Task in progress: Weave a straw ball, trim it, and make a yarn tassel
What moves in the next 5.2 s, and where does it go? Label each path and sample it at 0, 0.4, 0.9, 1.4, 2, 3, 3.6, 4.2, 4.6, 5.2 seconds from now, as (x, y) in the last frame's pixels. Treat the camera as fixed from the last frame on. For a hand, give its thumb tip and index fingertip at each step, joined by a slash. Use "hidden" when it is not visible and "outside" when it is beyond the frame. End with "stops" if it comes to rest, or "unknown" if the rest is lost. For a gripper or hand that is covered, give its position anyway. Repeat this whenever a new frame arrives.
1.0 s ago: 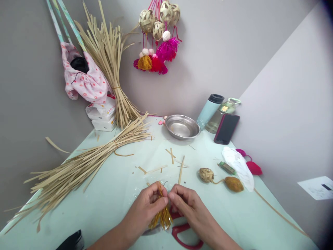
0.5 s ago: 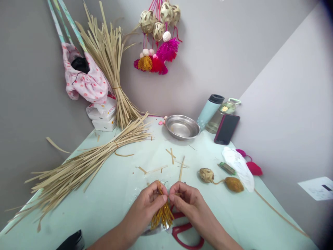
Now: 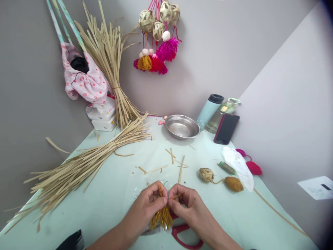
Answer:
left hand: (169, 196)/(165, 201) (169, 197)/(166, 201) (169, 198)/(166, 202) (171, 196)/(167, 201) (166, 188)/(165, 196) (166, 187)/(164, 198) (165, 186)/(161, 199) (166, 188)/(162, 200) (162, 184)/(165, 200) (167, 189)/(167, 197)
right hand: (166, 201)/(171, 204) (168, 200)/(172, 203) (168, 202)/(172, 204) (165, 200)/(173, 203) (164, 198)/(172, 202) (175, 186)/(177, 193) (180, 200)/(164, 195) (175, 188)/(170, 179) (168, 196)/(170, 207) (166, 200)/(170, 206)

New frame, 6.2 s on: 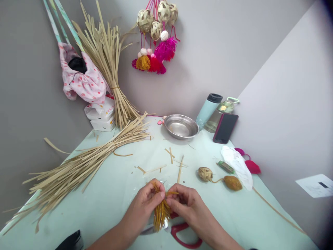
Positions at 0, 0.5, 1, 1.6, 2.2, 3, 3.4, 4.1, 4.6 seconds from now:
right hand: (165, 197)/(169, 204) (163, 200)/(168, 207) (168, 192)/(178, 207) (168, 193)/(170, 196) (170, 199)/(170, 197) (168, 199)/(170, 194) (169, 195)/(170, 182) (169, 191)/(170, 197) (166, 194)/(170, 198)

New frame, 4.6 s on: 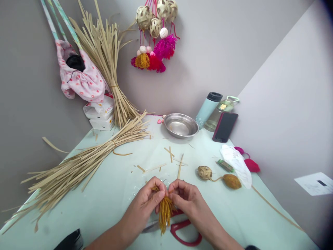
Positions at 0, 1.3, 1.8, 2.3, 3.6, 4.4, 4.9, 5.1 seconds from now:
mustard-yellow yarn tassel: (164, 207) (162, 200) (163, 198) (163, 198) (167, 207) (166, 204) stops
left hand: (165, 190)/(164, 197) (161, 184)/(169, 192) (161, 182)/(167, 186) (163, 185)/(168, 187) (168, 193)/(165, 200) (165, 188)/(164, 196) stops
right hand: (166, 193)/(170, 197) (164, 196)/(164, 195) (172, 185)/(169, 193) (167, 194)/(168, 200) (167, 192)/(171, 203) (177, 181)/(176, 189) (168, 190)/(171, 196) (171, 187)/(173, 194)

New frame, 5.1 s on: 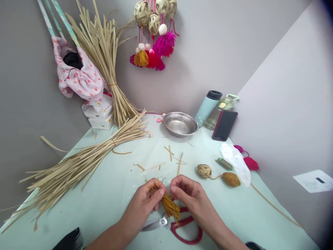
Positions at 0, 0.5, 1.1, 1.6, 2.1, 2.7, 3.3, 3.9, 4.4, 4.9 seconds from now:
left hand: (165, 187)/(165, 196) (168, 191)/(166, 197) (170, 194)/(165, 201) (168, 191)/(165, 198) (169, 194)/(165, 198) (167, 193)/(164, 199) (167, 192)/(164, 198) (166, 190)/(164, 197) (166, 187)/(165, 194) (172, 195)/(171, 197)
right hand: (171, 185)/(173, 192) (170, 189)/(172, 190) (168, 190)/(172, 199) (168, 189)/(170, 199) (166, 191)/(167, 196) (167, 194)/(167, 199) (169, 195)/(170, 200) (167, 194)/(169, 198) (169, 189)/(171, 195) (170, 186)/(169, 194)

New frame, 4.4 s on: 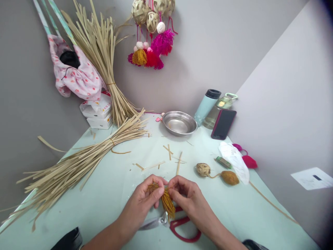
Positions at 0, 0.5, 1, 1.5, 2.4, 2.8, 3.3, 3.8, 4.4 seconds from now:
mustard-yellow yarn tassel: (165, 199) (168, 202) (162, 197) (164, 200) (162, 192) (163, 193) (165, 198) (169, 203) (163, 195)
left hand: (165, 186)/(163, 193) (170, 194)/(170, 196) (162, 182)/(163, 192) (163, 184)/(163, 194) (157, 177)/(160, 185) (157, 178)/(160, 181) (166, 191)/(165, 187) (172, 200)/(168, 200) (158, 181)/(161, 186)
right hand: (167, 188)/(170, 194) (169, 185)/(167, 193) (164, 195)/(168, 195) (167, 186)/(168, 196) (175, 183)/(173, 181) (173, 183)/(171, 183) (166, 193)/(164, 197) (178, 184)/(172, 183) (166, 191)/(170, 196)

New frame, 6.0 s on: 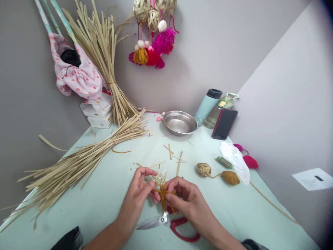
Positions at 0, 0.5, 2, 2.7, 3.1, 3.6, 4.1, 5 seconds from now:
mustard-yellow yarn tassel: (162, 192) (164, 191) (158, 196) (161, 190) (159, 188) (160, 192) (158, 190) (156, 197)
left hand: (155, 179)/(154, 175) (170, 194)/(173, 189) (156, 176)/(159, 174) (160, 183)/(162, 177) (164, 188)/(164, 186) (164, 187)/(165, 190) (160, 181)/(161, 185) (166, 189)/(166, 195)
right hand: (165, 193)/(170, 195) (167, 191)/(170, 195) (166, 198)/(168, 201) (172, 195)/(167, 200) (174, 194)/(168, 197) (167, 188)/(169, 192) (171, 187)/(171, 184) (170, 184)/(168, 189)

